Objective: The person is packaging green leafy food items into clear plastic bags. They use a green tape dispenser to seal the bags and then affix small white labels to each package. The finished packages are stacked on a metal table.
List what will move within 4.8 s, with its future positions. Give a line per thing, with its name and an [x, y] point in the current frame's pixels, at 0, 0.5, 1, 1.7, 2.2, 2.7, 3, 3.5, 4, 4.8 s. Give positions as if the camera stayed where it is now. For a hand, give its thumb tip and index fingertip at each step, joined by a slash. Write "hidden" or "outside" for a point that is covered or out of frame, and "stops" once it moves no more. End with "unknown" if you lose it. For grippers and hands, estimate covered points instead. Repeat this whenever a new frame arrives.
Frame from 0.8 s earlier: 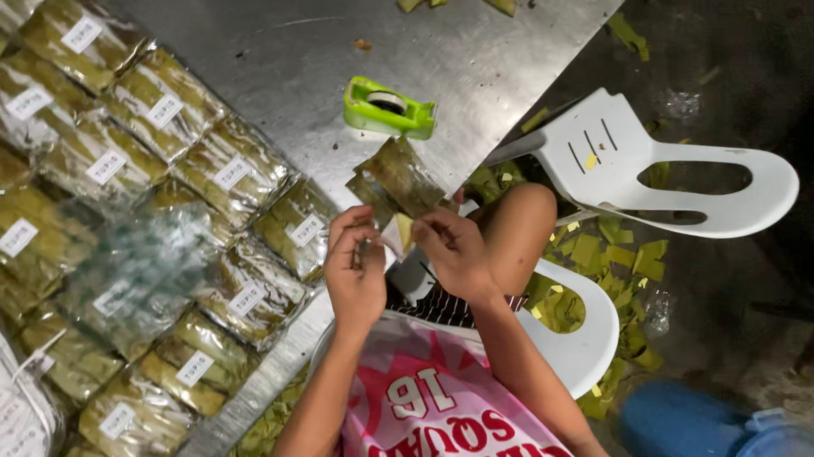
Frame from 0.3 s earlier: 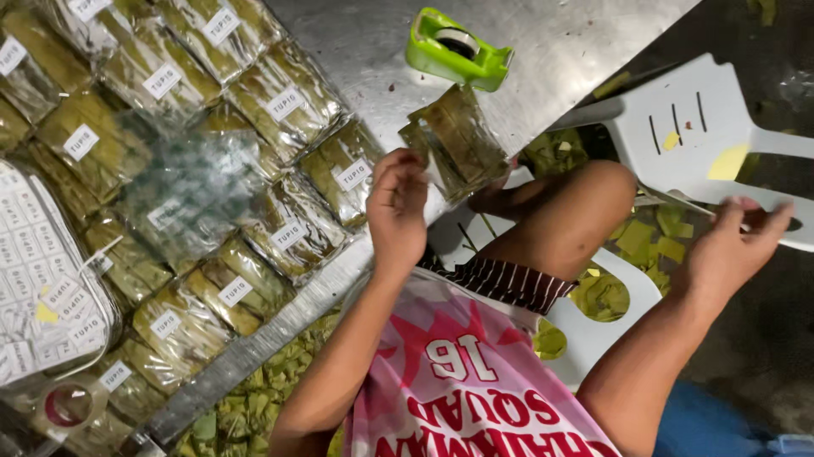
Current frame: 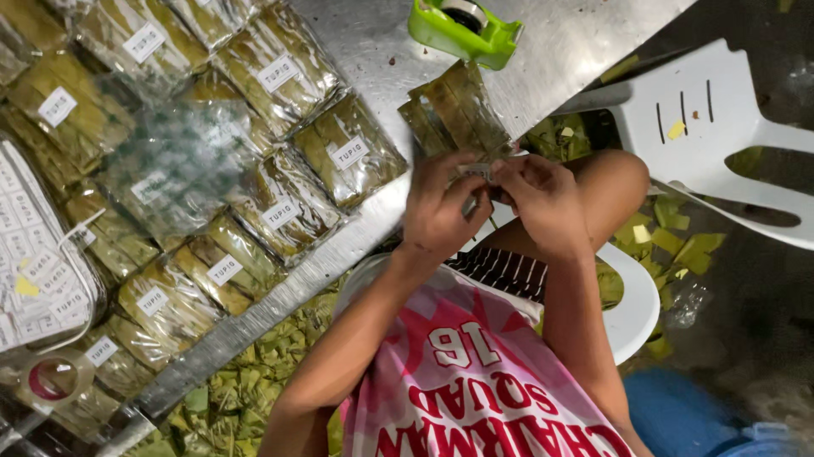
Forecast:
leaf-wrapped food package in clear plastic: [460, 109] [460, 109] [449, 112] [444, 114] [342, 135] [333, 129] [325, 150] [328, 144] [340, 147] [340, 147]
white TUPIG label: [477, 171] [469, 153] [460, 121] [453, 124] [351, 145] [337, 150] [338, 150] [342, 150] stops
left hand: [481, 189]/[478, 177] [459, 156]/[451, 159] [447, 136]/[445, 142] [440, 132]/[395, 120] [339, 166]/[303, 155] [346, 154]/[302, 120] [335, 165]/[306, 123] [339, 154]/[307, 116] [71, 285]/[34, 306] [356, 224]/[356, 221]
right hand: [510, 167]/[504, 176] [479, 152]/[486, 149] [466, 118]/[482, 87] [448, 126]/[473, 113] [383, 144]/[391, 120] [348, 133]/[359, 94] [316, 143]/[309, 113] [326, 143]/[321, 113] [467, 101]/[433, 103] [377, 208]/[373, 193]

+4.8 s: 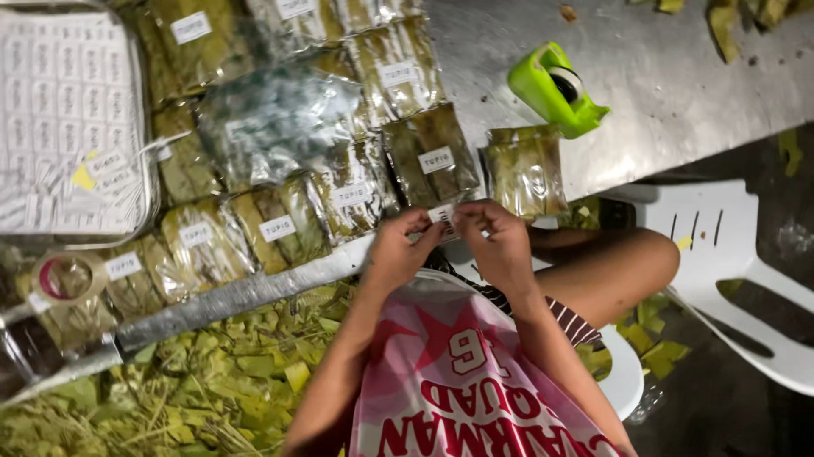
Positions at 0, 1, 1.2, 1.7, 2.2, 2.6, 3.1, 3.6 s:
white TUPIG label: [444, 221] [494, 216] [503, 210] [500, 218] [511, 228] [511, 226] [522, 208] hidden
left hand: [438, 229]/[437, 226] [495, 225]/[487, 210] [500, 228]/[499, 224] [494, 222]/[497, 213] [510, 226]/[512, 215] [514, 225]/[515, 213] [506, 213]/[510, 206] [500, 188]/[502, 191]
right hand: [461, 221]/[462, 207] [509, 206]/[502, 216] [516, 201]/[505, 213] [517, 206]/[506, 211] [522, 211]/[511, 212] [519, 209]/[510, 209] [562, 207]/[556, 202] [560, 208]/[590, 184]

